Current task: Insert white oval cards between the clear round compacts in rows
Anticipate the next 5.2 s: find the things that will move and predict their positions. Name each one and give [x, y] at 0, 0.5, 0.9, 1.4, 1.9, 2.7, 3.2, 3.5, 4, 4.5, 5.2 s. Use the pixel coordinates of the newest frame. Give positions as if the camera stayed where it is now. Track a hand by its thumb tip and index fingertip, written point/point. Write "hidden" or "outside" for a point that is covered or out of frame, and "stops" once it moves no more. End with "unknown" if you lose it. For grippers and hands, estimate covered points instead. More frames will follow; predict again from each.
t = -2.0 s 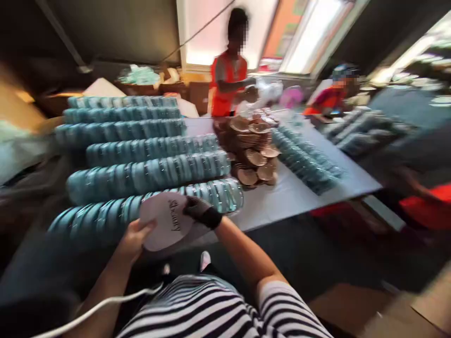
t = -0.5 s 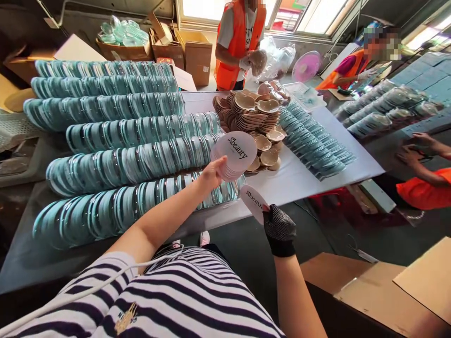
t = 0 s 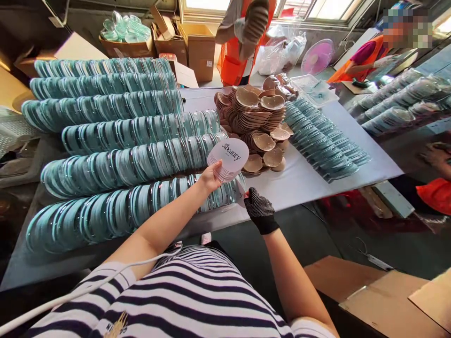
stack of white oval cards: [228, 159] [231, 161] [223, 167] [208, 163] [209, 165] [212, 169] [190, 163] [192, 163] [193, 165] [194, 165] [175, 165]
white oval Sbeauty card: hidden hidden [231, 164] [244, 210] [227, 195] hidden hidden hidden hidden hidden hidden
white oval Sbeauty card: hidden hidden hidden hidden hidden [218, 166] [230, 212] [209, 195] hidden hidden hidden
left hand: [222, 162]/[225, 158] [225, 165]/[227, 161] [223, 169]/[220, 164] [204, 165]/[203, 161] [205, 167]/[204, 161] [212, 172]/[209, 168] [187, 166]/[185, 161] [189, 167]/[186, 161] [190, 167]/[187, 163] [192, 167]/[189, 163] [170, 167]/[168, 163]
right hand: [245, 194]/[245, 194] [237, 197]/[231, 198] [244, 171]/[249, 160] [258, 221]/[257, 218] [229, 197]/[231, 197] [233, 171]/[241, 158] [239, 214]/[240, 213] [210, 206]/[212, 203] [209, 199]/[210, 200] [221, 173]/[225, 166] [212, 231]/[215, 231]

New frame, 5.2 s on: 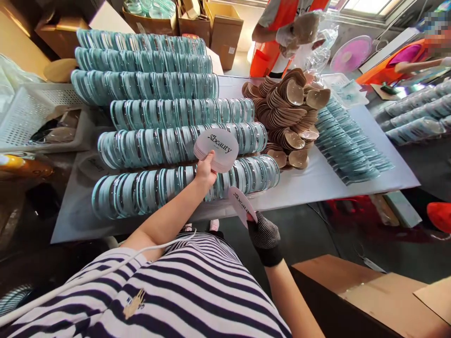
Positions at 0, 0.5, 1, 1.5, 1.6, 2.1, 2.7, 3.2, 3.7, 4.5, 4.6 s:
stack of white oval cards: [216, 149] [216, 150] [217, 150] [221, 145] [221, 141] [222, 159] [209, 158] [198, 155] [193, 154] [199, 154] [199, 156]
white oval Sbeauty card: [242, 206] [234, 192] [227, 180] hidden hidden hidden hidden hidden hidden hidden hidden
white oval Sbeauty card: hidden hidden hidden hidden hidden hidden [215, 155] [257, 186] [212, 184] hidden hidden
left hand: [213, 150]/[209, 147] [212, 151]/[210, 148] [212, 152]/[210, 147] [216, 145]/[214, 140] [216, 143]/[215, 137] [216, 163]/[215, 158] [209, 161]/[206, 157] [195, 156]/[192, 152] [190, 155]/[188, 150] [196, 156]/[194, 152] [196, 158]/[194, 154]
right hand: [250, 213]/[248, 215] [240, 200]/[242, 200] [229, 190]/[230, 192] [221, 185]/[215, 181] [221, 180]/[215, 180] [246, 170]/[243, 163] [221, 170]/[237, 152] [257, 201]/[263, 202] [211, 192]/[213, 192] [214, 181]/[213, 182] unknown

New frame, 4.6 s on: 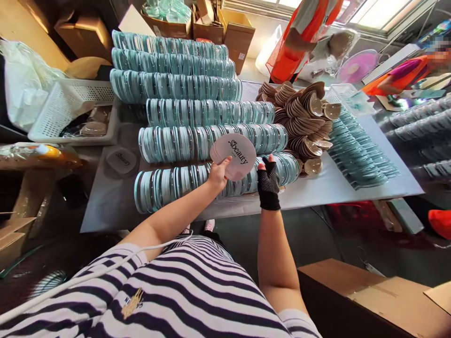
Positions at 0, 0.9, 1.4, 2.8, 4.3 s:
stack of white oval cards: [233, 156] [213, 156] [213, 155] [210, 163] [193, 157]
white oval Sbeauty card: hidden [226, 194] [225, 182] hidden hidden
left hand: [231, 157]/[227, 154] [211, 155]/[207, 150] [209, 155]/[206, 150] [209, 163]/[208, 161] [190, 156]/[188, 154]

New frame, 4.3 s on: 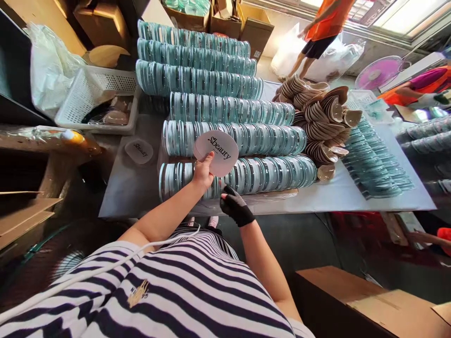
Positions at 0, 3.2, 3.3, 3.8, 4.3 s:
stack of white oval cards: [216, 153] [196, 152] [198, 153] [194, 156] [180, 146]
white oval Sbeauty card: hidden hidden hidden [204, 153] [200, 207]
left hand: [214, 151]/[209, 149] [201, 151]/[194, 148] [199, 151]/[192, 150] [194, 156]/[192, 154] [177, 144]/[174, 142]
right hand: [222, 193]/[218, 192] [200, 199]/[201, 207] [210, 189]/[207, 194] [215, 167]/[214, 162] [204, 214]/[205, 210]

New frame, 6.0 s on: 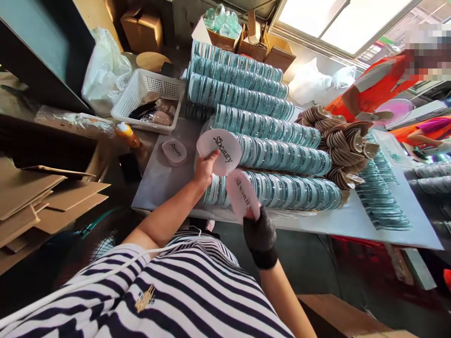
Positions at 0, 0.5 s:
white oval Sbeauty card: [242, 195] [217, 187]
left hand: [221, 151]/[217, 150] [212, 148]/[208, 146]
right hand: [247, 207]/[248, 199] [217, 202]/[219, 196]

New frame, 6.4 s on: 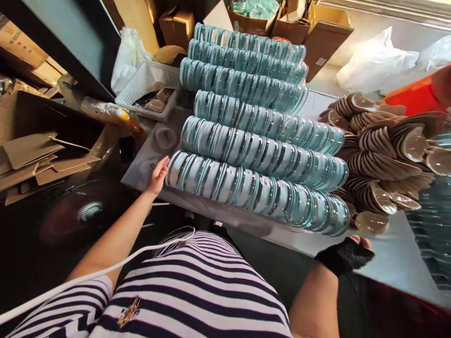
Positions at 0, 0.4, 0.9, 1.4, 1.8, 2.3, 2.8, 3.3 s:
left hand: [165, 167]/[169, 157] [178, 162]/[183, 151] [180, 163]/[185, 151] [180, 158]/[186, 149] [182, 158]/[186, 148] [192, 175]/[197, 164] [191, 174]/[197, 164] [203, 187]/[211, 172]
right hand: [349, 230]/[363, 215] [191, 156]/[197, 157] [189, 157]/[193, 156] [179, 163]/[185, 162] [177, 194]/[182, 193] [202, 160]/[206, 159] [192, 198]/[196, 200] [218, 165]/[222, 165]

